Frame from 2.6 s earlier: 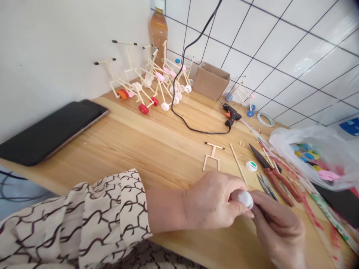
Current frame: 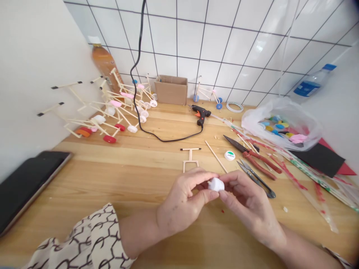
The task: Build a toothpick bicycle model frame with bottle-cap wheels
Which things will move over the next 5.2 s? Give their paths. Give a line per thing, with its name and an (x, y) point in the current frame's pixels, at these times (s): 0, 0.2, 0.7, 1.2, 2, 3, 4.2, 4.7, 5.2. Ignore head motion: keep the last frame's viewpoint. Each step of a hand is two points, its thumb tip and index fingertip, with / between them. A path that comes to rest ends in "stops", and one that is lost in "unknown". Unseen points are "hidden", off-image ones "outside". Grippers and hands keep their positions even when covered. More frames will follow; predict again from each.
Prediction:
white bottle-cap wheel: (217, 185) (217, 185) (215, 178) (215, 183) (215, 185) (216, 186) (216, 184) (217, 177) (214, 180)
short wooden axle stick: (213, 184) (212, 184) (210, 178) (210, 182) (211, 183) (214, 187) (218, 184) (217, 177) (215, 180)
left hand: (218, 192)/(223, 180) (219, 193)/(222, 180) (221, 185)/(219, 175) (219, 192)/(219, 179) (219, 192)/(221, 178) (223, 192)/(220, 181) (221, 190)/(225, 178) (220, 184)/(219, 169) (219, 181)/(222, 176)
right hand: (220, 191)/(218, 186) (220, 191)/(218, 185) (218, 184)/(217, 180) (216, 193)/(214, 185) (219, 193)/(216, 186) (219, 193)/(213, 183) (229, 187)/(222, 194) (225, 177)/(226, 190) (223, 183)/(219, 193)

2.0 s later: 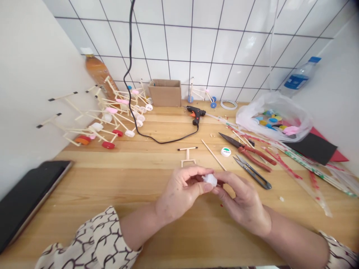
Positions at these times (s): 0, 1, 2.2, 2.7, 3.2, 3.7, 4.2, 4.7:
white bottle-cap wheel: (211, 180) (211, 181) (211, 179) (212, 172) (210, 175) (212, 178) (211, 179) (210, 175)
short wooden axle stick: (206, 179) (210, 181) (213, 179) (212, 173) (210, 175) (211, 178) (210, 179) (209, 175)
left hand: (214, 186)/(216, 173) (217, 186)/(215, 176) (216, 183)/(220, 172) (215, 178)/(214, 164) (214, 176)/(217, 171) (216, 181)/(217, 174) (215, 186)/(217, 174) (216, 180)/(220, 171)
right hand: (215, 187)/(211, 181) (216, 187)/(208, 178) (223, 181)/(217, 187) (220, 172)/(222, 184) (218, 177)/(215, 187) (218, 180)/(215, 191) (219, 182)/(220, 195) (214, 185)/(213, 172)

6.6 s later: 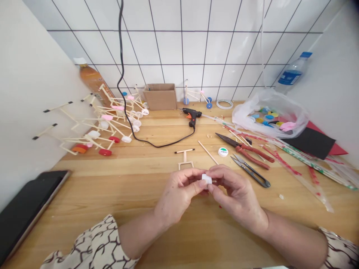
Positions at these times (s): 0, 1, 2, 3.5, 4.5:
short wooden axle stick: (210, 181) (206, 179) (209, 175) (203, 176) (205, 173)
left hand: (213, 182)/(214, 175) (210, 182)/(210, 173) (206, 172)/(207, 168) (208, 185)/(208, 170) (207, 182)/(204, 165)
right hand: (209, 186)/(206, 181) (209, 182)/(208, 175) (211, 176)/(211, 183) (210, 174)/(212, 190) (212, 170)/(219, 187)

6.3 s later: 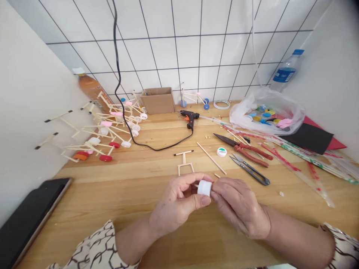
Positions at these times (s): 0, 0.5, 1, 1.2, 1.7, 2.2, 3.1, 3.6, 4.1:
white bottle-cap wheel: (205, 188) (202, 180) (204, 182) (203, 181) (202, 177) (206, 181) (211, 172) (207, 179) (209, 180)
short wooden axle stick: (203, 188) (207, 179) (207, 180) (202, 178) (203, 176) (210, 180) (203, 175) (192, 184) hidden
left hand: (214, 199)/(215, 185) (206, 181)/(206, 175) (210, 188)/(208, 177) (211, 190)/(208, 175) (202, 175)/(209, 173) (206, 177)/(213, 177) (203, 180)/(203, 179) (208, 188)/(205, 175) (202, 185)/(211, 174)
right hand: (216, 196)/(210, 200) (216, 187)/(214, 189) (215, 189)/(213, 189) (215, 186)/(211, 190) (217, 182)/(214, 186) (207, 195)/(205, 174) (215, 172)/(207, 177) (211, 180)/(203, 182) (209, 183)/(201, 184)

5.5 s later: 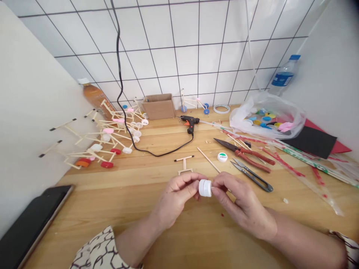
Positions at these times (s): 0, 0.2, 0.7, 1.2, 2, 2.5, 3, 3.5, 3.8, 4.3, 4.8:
white bottle-cap wheel: (205, 188) (206, 186) (203, 193) (201, 191) (196, 188) (198, 186) stops
short wooden axle stick: (204, 188) (204, 186) (199, 193) (205, 195) (215, 190) (215, 195) (215, 195) (215, 195) (215, 195) (215, 195) hidden
dark metal thread snips: (252, 175) (252, 175) (252, 175) (252, 175) (252, 175) (252, 175) (244, 171) (237, 170) (239, 164) (219, 193) (222, 194)
left hand: (202, 183)/(208, 182) (209, 193)/(208, 173) (213, 203)/(216, 188) (209, 198)/(210, 187) (198, 195)/(208, 186) (198, 187)/(208, 183) (198, 190)/(207, 183) (197, 192)/(204, 182) (198, 192)/(204, 179) (202, 192)/(206, 178) (202, 192)/(205, 179)
right hand: (215, 190)/(215, 195) (216, 188)/(215, 195) (212, 195)/(216, 207) (215, 188)/(224, 206) (226, 190)/(228, 199) (239, 174)/(243, 175) (248, 173)/(248, 172) (243, 175)/(241, 176) (240, 169)/(237, 173) (221, 195)/(211, 202) (219, 193)/(217, 208)

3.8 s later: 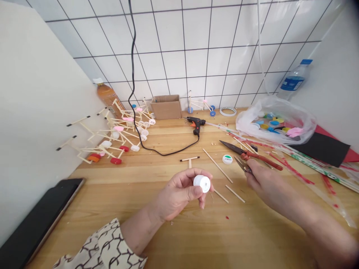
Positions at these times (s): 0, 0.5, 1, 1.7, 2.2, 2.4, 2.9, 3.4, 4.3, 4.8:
dark metal thread snips: (246, 167) (231, 192) (237, 193) (234, 191) (237, 192) (241, 188) (238, 189) (239, 189) (236, 192) (239, 195)
left hand: (206, 191)/(211, 180) (210, 192)/(213, 179) (210, 192)/(212, 180) (212, 196)/(213, 182) (212, 196)/(214, 185) (212, 195)/(214, 183) (212, 195)/(214, 184) (212, 196)/(212, 185) (208, 195)/(211, 183) (208, 196)/(212, 184)
right hand: (246, 173)/(243, 176) (228, 196)/(217, 203) (226, 194)/(224, 210) (230, 196)/(226, 204) (231, 197)/(228, 207) (233, 195)/(229, 206) (233, 197)/(228, 206) (232, 196)/(228, 205) (226, 195)/(229, 211) (224, 197)/(226, 214)

